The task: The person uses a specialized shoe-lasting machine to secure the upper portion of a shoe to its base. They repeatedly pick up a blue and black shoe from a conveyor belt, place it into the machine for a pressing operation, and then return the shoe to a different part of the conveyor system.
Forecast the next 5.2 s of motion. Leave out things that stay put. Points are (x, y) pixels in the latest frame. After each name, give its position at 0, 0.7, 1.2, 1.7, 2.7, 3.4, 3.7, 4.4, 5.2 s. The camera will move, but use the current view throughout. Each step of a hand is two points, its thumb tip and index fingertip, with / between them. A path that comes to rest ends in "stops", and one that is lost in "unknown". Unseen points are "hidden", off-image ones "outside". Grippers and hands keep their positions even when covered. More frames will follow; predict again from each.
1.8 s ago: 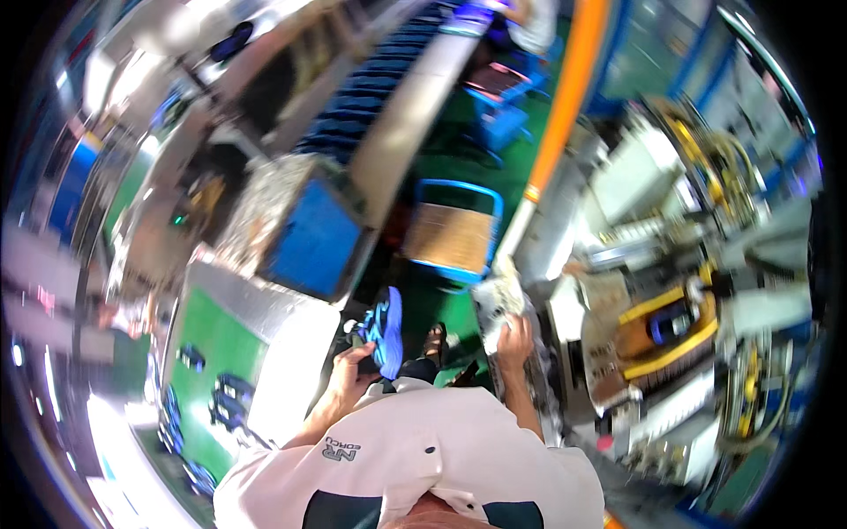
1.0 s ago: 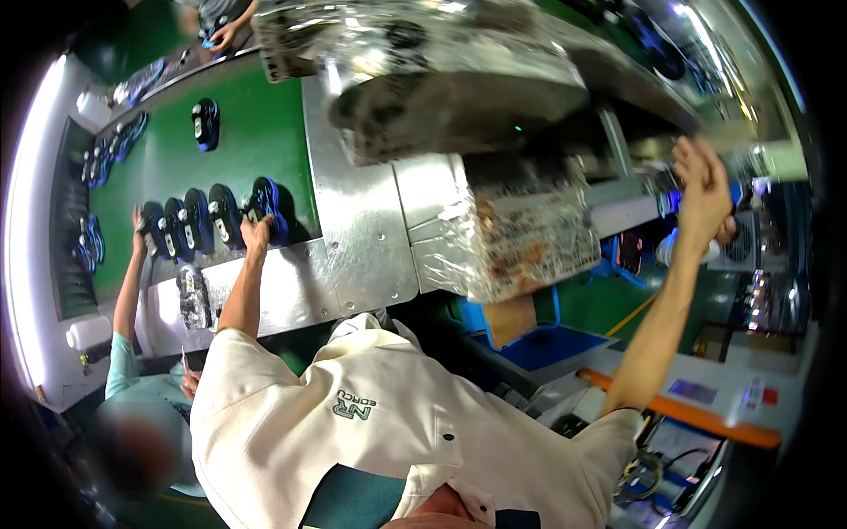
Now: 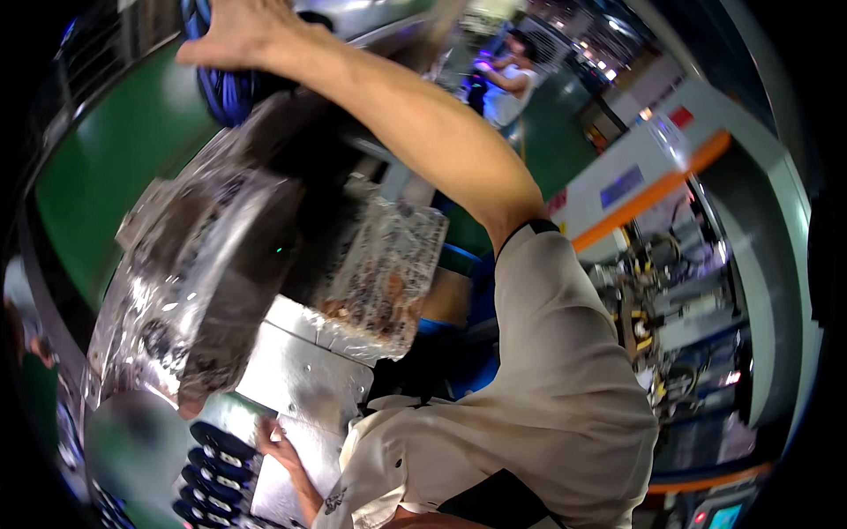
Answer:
blue and black shoe: (228, 66) (619, 361) (617, 434) (636, 449) (633, 370) hidden hidden hidden hidden
blue and black shoe: hidden hidden (653, 398) (624, 375) (554, 386) (325, 432) (210, 408) (133, 403) (133, 403)
blue and black shoe: hidden hidden hidden hidden hidden (118, 172) (118, 172) (104, 160) (546, 351)
left hand: (273, 422)/(264, 417) (563, 347)/(570, 343) (617, 416)/(613, 404) (611, 378)/(608, 366) (510, 399)/(499, 394) (313, 430)/(307, 428) (214, 406)/(213, 409) (217, 412)/(197, 406) (514, 334)/(542, 343)
right hand: (184, 49)/outside (632, 364)/(664, 346) (611, 444)/(617, 444) (639, 454)/(642, 460) (571, 378)/(574, 372) (530, 267)/(529, 260) (234, 125)/(215, 76) (147, 153)/(137, 100) (573, 333)/(591, 308)

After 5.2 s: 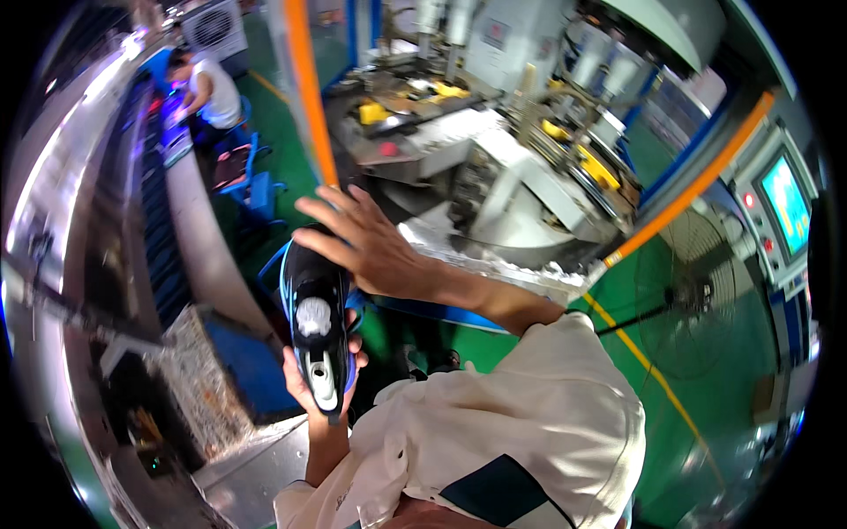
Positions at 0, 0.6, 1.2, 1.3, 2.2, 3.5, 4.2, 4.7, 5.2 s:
blue and black shoe: (318, 324) (549, 210) (596, 185) (574, 167) (507, 148) hidden hidden hidden hidden
blue and black shoe: hidden (553, 146) (512, 154) (517, 155) (411, 302) outside stops
left hand: (277, 351)/(324, 305) (529, 208)/(517, 200) (511, 161)/(498, 161) (510, 163)/(504, 167) (411, 336)/(407, 338) (340, 528)/outside (162, 420)/(130, 412) unknown
right hand: (340, 256)/(306, 232) (554, 224)/(562, 212) (600, 186)/(612, 184) (580, 170)/(587, 172) (445, 249)/(439, 239) (219, 365)/(213, 362) (181, 311)/(175, 310) (202, 340)/(192, 333) (204, 337)/(197, 335)

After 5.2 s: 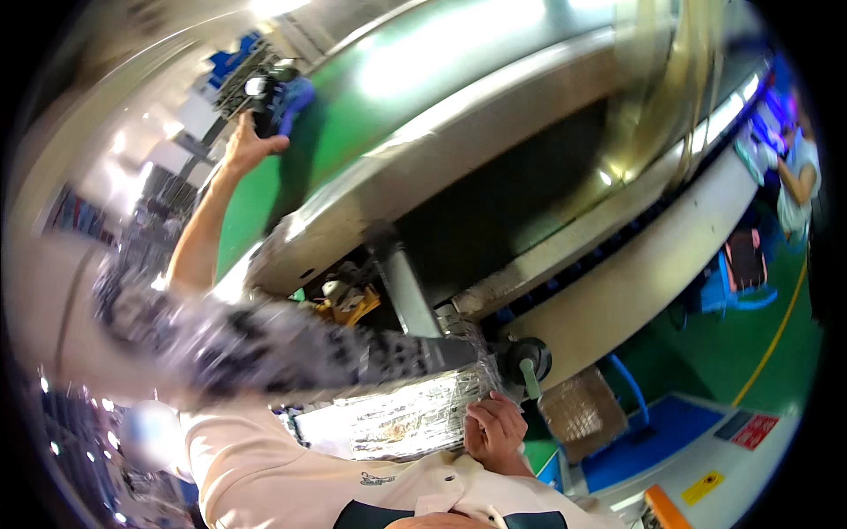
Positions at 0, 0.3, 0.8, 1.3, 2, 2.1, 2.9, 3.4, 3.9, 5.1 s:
blue and black shoe: (281, 103) (174, 337) (410, 440) (399, 427) (468, 481) (474, 525) outside hidden outside hidden
blue and black shoe: hidden hidden hidden hidden hidden hidden hidden outside outside (332, 414)
left hand: (270, 151)/(242, 121) (238, 347)/(182, 291) (377, 438)/(377, 409) (383, 415)/(363, 384) (401, 495)/(424, 449) outside/(473, 512) outside outside outside (337, 412)/(340, 412)
right hand: (470, 415)/(469, 412) (477, 404)/(481, 395) (429, 457)/(443, 422) (406, 457)/(424, 411) (445, 511)/(481, 497) outside unknown

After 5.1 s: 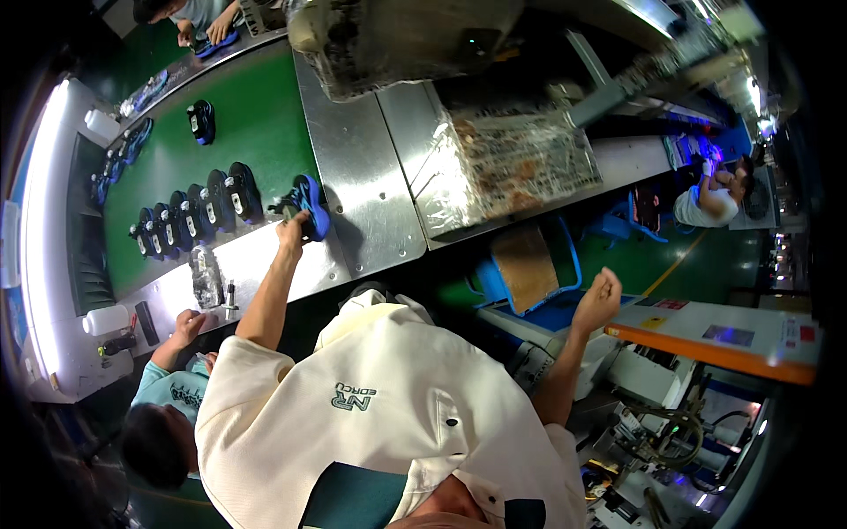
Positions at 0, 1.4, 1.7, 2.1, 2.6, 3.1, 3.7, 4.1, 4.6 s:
blue and black shoe: (307, 208) (271, 177) stops
left hand: (306, 210)/(304, 214) (378, 352)/(373, 353) (410, 365)/(404, 367) (419, 365)/(414, 364) (417, 364)/(409, 363) (404, 358)/(396, 356) (397, 355)/(388, 362) (397, 349)/(390, 347) (438, 317)/(435, 305)
right hand: (603, 277)/(603, 272) (589, 207)/(588, 203) (487, 274)/(489, 275) (503, 255)/(501, 253) (530, 265)/(525, 259) (489, 265)/(484, 261) (502, 286)/(506, 286) (473, 289)/(468, 291) (507, 284)/(500, 282)

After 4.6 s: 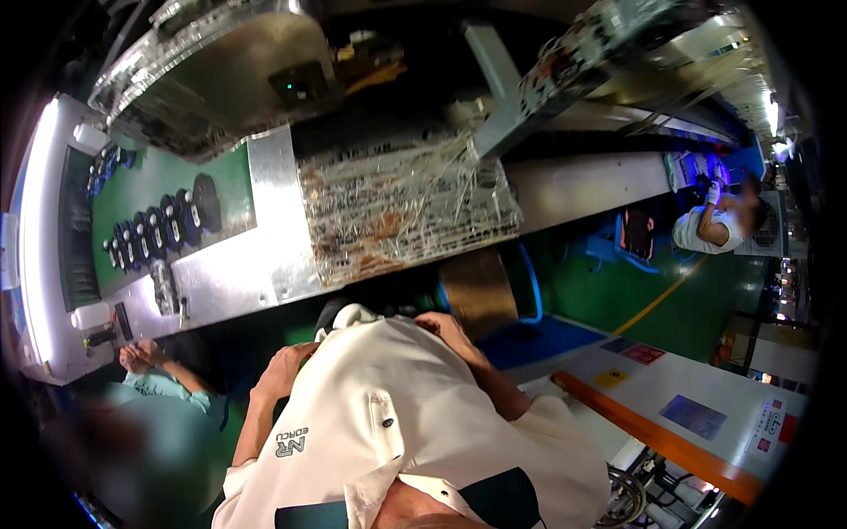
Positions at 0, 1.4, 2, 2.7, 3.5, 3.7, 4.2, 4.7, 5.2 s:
blue and black shoe: hidden outside outside outside outside outside (522, 525) outside outside
blue and black shoe: hidden hidden hidden outside (516, 510) (507, 528) (494, 460) (468, 468) (473, 471)
left hand: (319, 363)/(322, 349) (385, 257)/(397, 235) (373, 216)/(383, 204) (496, 484)/(508, 478) (510, 506)/(519, 494) (504, 506)/(506, 499) (467, 428)/(458, 414) (446, 448)/(438, 435) (456, 461)/(447, 445)
right hand: (425, 326)/(418, 322) outside outside (479, 523)/(518, 512) outside outside (518, 504)/(516, 521) (454, 441)/(467, 447) outside

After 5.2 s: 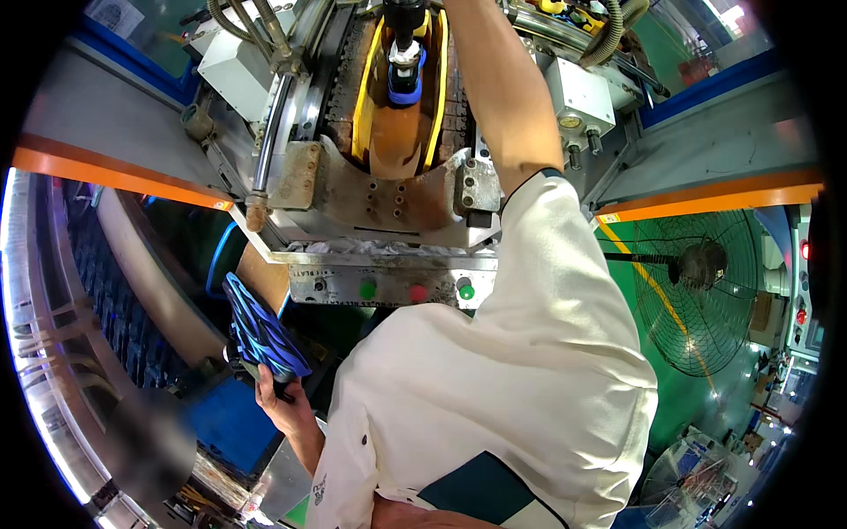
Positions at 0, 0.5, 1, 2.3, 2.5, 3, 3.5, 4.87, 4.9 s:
blue and black shoe: (262, 333) (289, 385) (324, 454) (297, 512) (297, 512) (297, 512) (297, 512) hidden hidden
blue and black shoe: (97, 493) (97, 493) (97, 493) outside (145, 527) (149, 525) outside (491, 210) (507, 208)
left hand: (259, 370)/(268, 367) (294, 416)/(295, 406) (331, 455)/(333, 449) (309, 507)/(313, 512) (348, 501)/(350, 512) (352, 497)/(358, 511) (372, 494)/(381, 502) (390, 153)/(377, 139) (397, 135)/(383, 125)
right hand: outside outside outside outside outside outside outside (491, 239)/(511, 204) (503, 238)/(526, 204)

